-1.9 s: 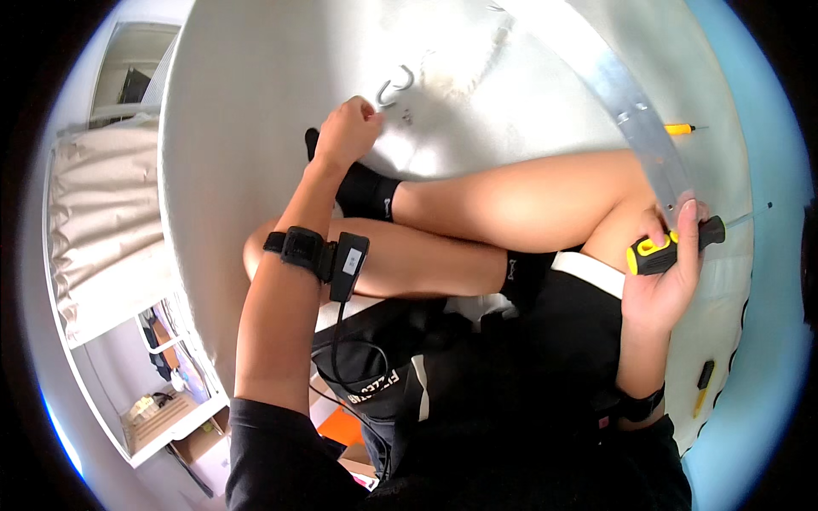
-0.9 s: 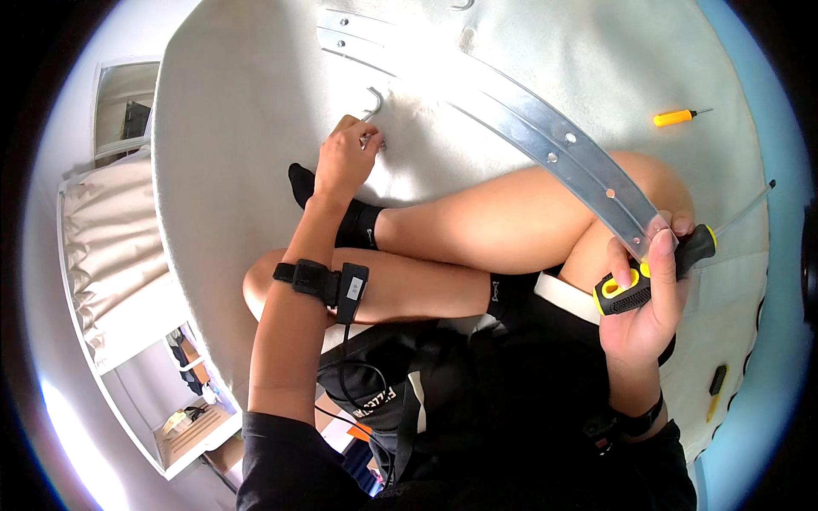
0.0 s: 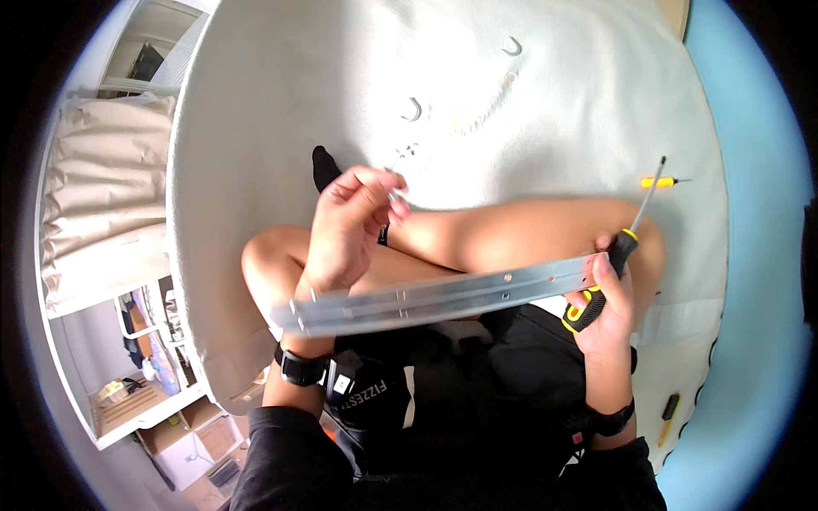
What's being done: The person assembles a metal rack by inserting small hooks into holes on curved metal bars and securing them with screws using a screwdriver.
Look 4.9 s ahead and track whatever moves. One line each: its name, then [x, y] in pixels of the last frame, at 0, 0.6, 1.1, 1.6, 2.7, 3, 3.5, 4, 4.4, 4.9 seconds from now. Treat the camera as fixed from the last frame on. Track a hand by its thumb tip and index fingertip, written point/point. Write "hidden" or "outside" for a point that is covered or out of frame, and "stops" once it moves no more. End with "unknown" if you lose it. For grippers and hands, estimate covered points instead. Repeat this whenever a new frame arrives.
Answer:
silver metal bar with holes: [441, 300] [426, 261] [420, 206] [422, 225] [425, 228] [424, 230] [426, 202] [454, 216] [380, 149] [366, 120]
black and yellow screwdriver: [622, 247] [480, 96] [444, 91] [430, 143] [432, 148] [433, 151] [461, 100] [507, 80] [516, 85] [505, 89]
small silver hook: [394, 192] [362, 97] [359, 106] [315, 98] [309, 98] [311, 101] [335, 94] [404, 92] [417, 100] [432, 111]
small silver screw: hidden hidden hidden [351, 72] [349, 78] [351, 82] [416, 15] [496, 11] [521, 25] [515, 28]
left hand: [378, 181]/[391, 185] [390, 101]/[406, 98] [353, 72]/[372, 76] [342, 70]/[355, 65] [340, 74]/[353, 73] [343, 78]/[357, 79] [347, 80]/[374, 77] [402, 96]/[430, 108] [429, 140]/[435, 139] [442, 137]/[438, 135]
right hand: [603, 257]/[603, 243] [444, 107]/[437, 127] [420, 113]/[429, 119] [409, 167]/[428, 174] [414, 178]/[428, 176] [410, 177]/[432, 181] [435, 125]/[448, 135] [493, 80]/[486, 92] [496, 79]/[490, 88] [487, 82]/[480, 94]

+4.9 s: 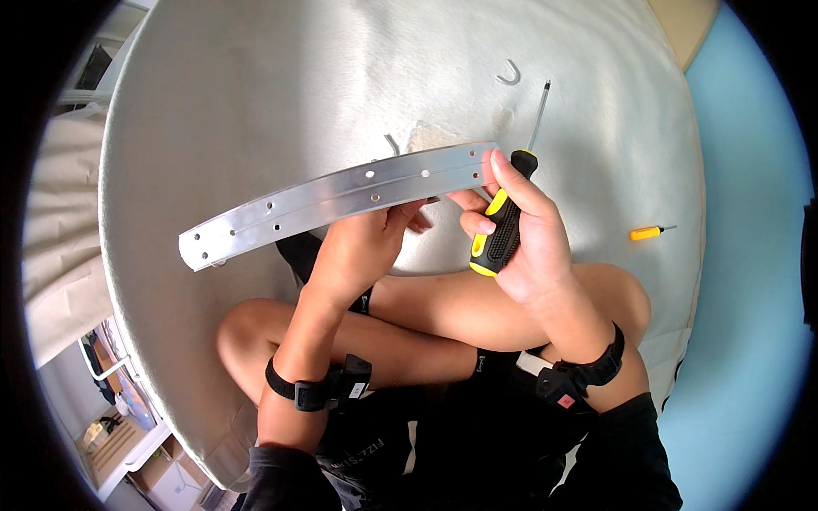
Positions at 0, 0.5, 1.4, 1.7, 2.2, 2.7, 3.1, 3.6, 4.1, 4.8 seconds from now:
silver metal bar with holes: [339, 195] [336, 177] [313, 177] [319, 179] [317, 179] [309, 185] [310, 188] [312, 190] [319, 183] [312, 190]
black and yellow screwdriver: [524, 164] [533, 166] [514, 178] [514, 178] [509, 180] [502, 181] stops
small silver hook: [424, 178] [443, 194] hidden hidden hidden hidden hidden hidden hidden hidden
small silver screw: [550, 80] [578, 79] [575, 63] [573, 63] [567, 65] [550, 59] [549, 61] [548, 63] [547, 61] [536, 61]
left hand: [430, 202]/[422, 194] [456, 201]/[457, 201] [446, 190]/[460, 193] [449, 192]/[464, 194] [444, 189]/[462, 192] [435, 185]/[452, 184] [438, 188]/[453, 183] [432, 183]/[449, 188] stops
right hand: [503, 151]/[489, 165] [508, 151]/[492, 168] [470, 172]/[463, 192] [471, 170]/[466, 194] [469, 172]/[464, 196] [459, 179]/[457, 207] [459, 176]/[457, 205] [458, 177]/[458, 208] [457, 178]/[456, 205] [454, 177]/[448, 199]

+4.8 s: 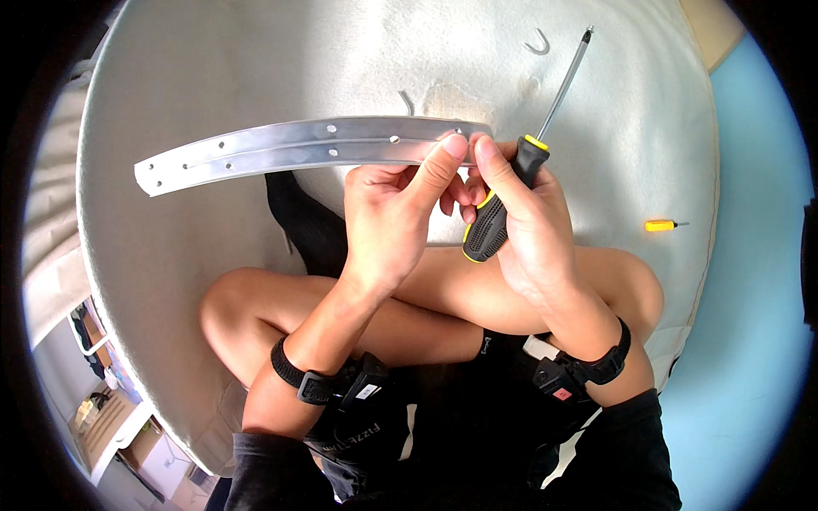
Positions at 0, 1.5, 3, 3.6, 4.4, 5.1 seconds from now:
silver metal bar with holes: [313, 143] [168, 201] [183, 248] [154, 206] [202, 212] [238, 244]
black and yellow screwdriver: [533, 149] [475, 182] [477, 176] [464, 183] [467, 185] [465, 199]
small silver hook: hidden [276, 58] [293, 69] [307, 73] [326, 72] [319, 60]
small silver screw: [591, 28] [341, 61] [356, 74] [358, 81] [372, 82] [369, 83]
left hand: [460, 142]/[475, 153] [331, 78]/[327, 60] [345, 87]/[336, 73] [347, 98]/[347, 89] [363, 96]/[357, 80] [352, 93]/[354, 66]
right hand: [485, 139]/[472, 164] [475, 210]/[479, 166] [468, 193]/[494, 185] [458, 191]/[475, 210] [448, 198]/[470, 212] [454, 211]/[457, 228]

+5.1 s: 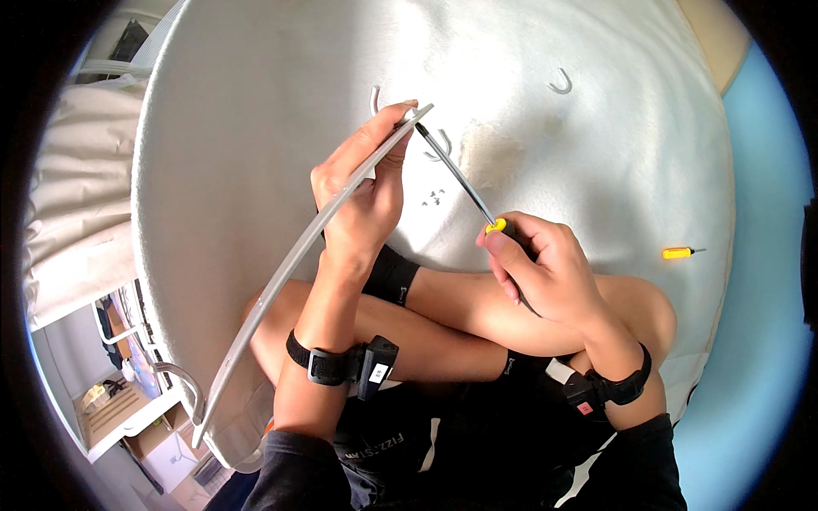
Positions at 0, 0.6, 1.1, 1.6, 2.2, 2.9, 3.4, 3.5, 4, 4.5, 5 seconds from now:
silver metal bar with holes: [297, 253] [258, 245] [256, 227] [258, 239] [272, 237] [284, 242] [283, 194] [267, 172] [385, 131] [346, 155] [345, 244]
black and yellow screwdriver: [496, 227] [488, 217] [491, 242] [501, 224] [497, 256] [508, 259] [504, 260] [507, 262] [568, 173] stops
small silver hook: [374, 101] [373, 103] [370, 97] [378, 104] [375, 105] [392, 106] [403, 105] [410, 109] [444, 126] [474, 143] [418, 116]
small silver screw: [417, 124] [414, 116] [407, 119] [423, 119] [418, 125] [441, 133] [431, 120] [431, 116] [494, 146] [497, 162] hidden
left hand: [402, 132]/[404, 109] [403, 130]/[399, 107] [399, 129]/[405, 106] [412, 131]/[412, 113] [413, 133]/[416, 114] [430, 138]/[436, 118] [427, 133]/[435, 114] [410, 122]/[427, 118] [487, 165]/[502, 178] [494, 188]/[501, 176] [458, 169]/[459, 144]
right hand: [486, 237]/[489, 253] [482, 221]/[477, 233] [510, 224]/[482, 277] [488, 223]/[483, 246] [517, 219]/[468, 269] [510, 240]/[524, 292] [511, 246]/[518, 299] [526, 234]/[517, 288] [522, 168]/[532, 166] [518, 175]/[533, 166] [531, 183]/[541, 166]

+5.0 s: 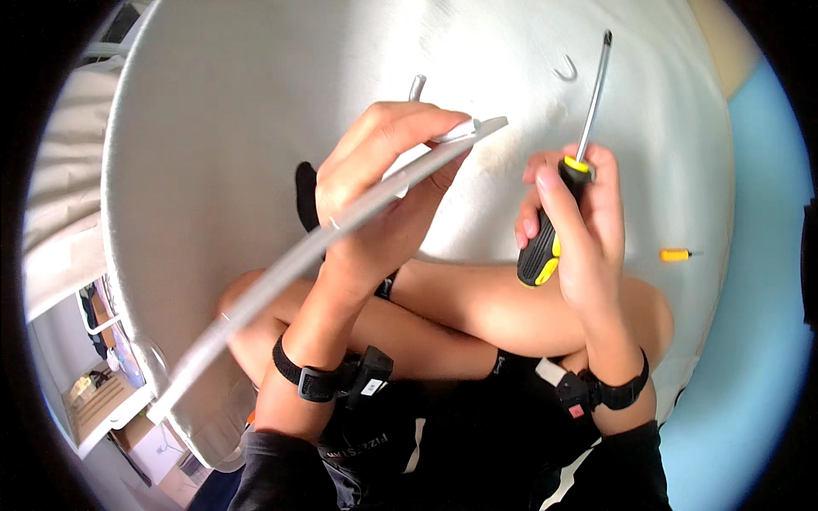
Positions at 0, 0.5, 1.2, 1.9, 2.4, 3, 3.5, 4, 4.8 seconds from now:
silver metal bar with holes: [326, 234] [344, 265] [317, 276] [332, 257] [355, 247] [358, 246] [353, 246] [347, 256] [355, 263]
black and yellow screwdriver: [575, 167] [542, 188] [552, 209] [540, 203] [538, 199] [540, 192] [551, 181] stops
small silver hook: [417, 89] [331, 99] [283, 105] [305, 92] [302, 85] [311, 83] [314, 82] [317, 83] [327, 81]
left hand: [459, 153]/[464, 124] [406, 135]/[384, 109] [361, 123]/[334, 109] [390, 128]/[360, 96] [386, 116]/[372, 82] [395, 109]/[366, 78] [384, 107]/[360, 85] [394, 107]/[378, 78] [389, 110]/[393, 71]
right hand: [541, 174]/[551, 155] [529, 210]/[530, 165] [530, 229]/[551, 191] [521, 222]/[541, 182] [515, 221]/[543, 192] [516, 211]/[550, 180] [534, 199]/[567, 178] [535, 202]/[568, 193] [531, 200]/[567, 191]

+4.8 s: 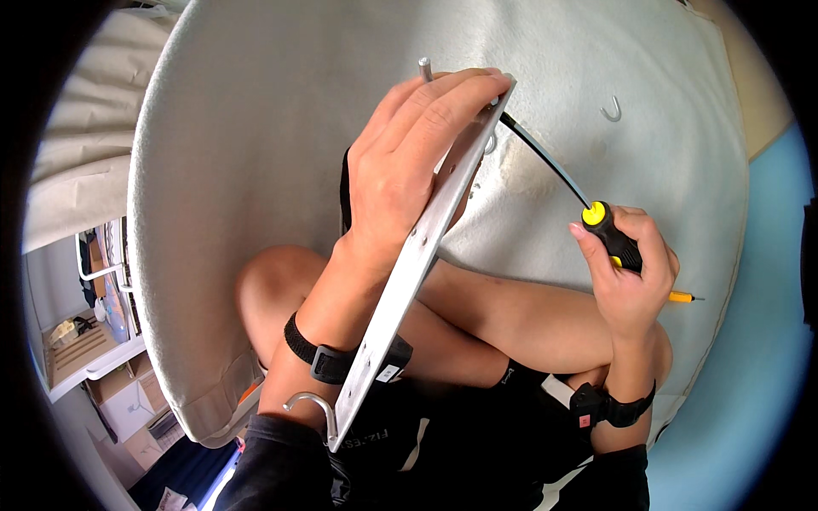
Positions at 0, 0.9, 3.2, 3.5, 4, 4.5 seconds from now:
silver metal bar with holes: [417, 253] [366, 180] [364, 178] [358, 172] [363, 179] [358, 133]
black and yellow screwdriver: [596, 215] [589, 214] [584, 221] [574, 225] [565, 229] [580, 215]
small silver hook: [426, 72] [465, 86] [467, 91] [450, 89] [454, 90] hidden
small silver screw: hidden [514, 117] [536, 136] [526, 131] [509, 123] [491, 89]
left hand: [475, 116]/[496, 82] [479, 122]/[475, 87] [482, 125]/[472, 106] [476, 123]/[467, 100] [481, 126]/[470, 100] [482, 115]/[473, 94]
right hand: [576, 223]/[609, 221] [583, 234]/[618, 232] [573, 241]/[610, 241] [563, 245]/[601, 252] [557, 249]/[594, 263] [573, 233]/[590, 248]

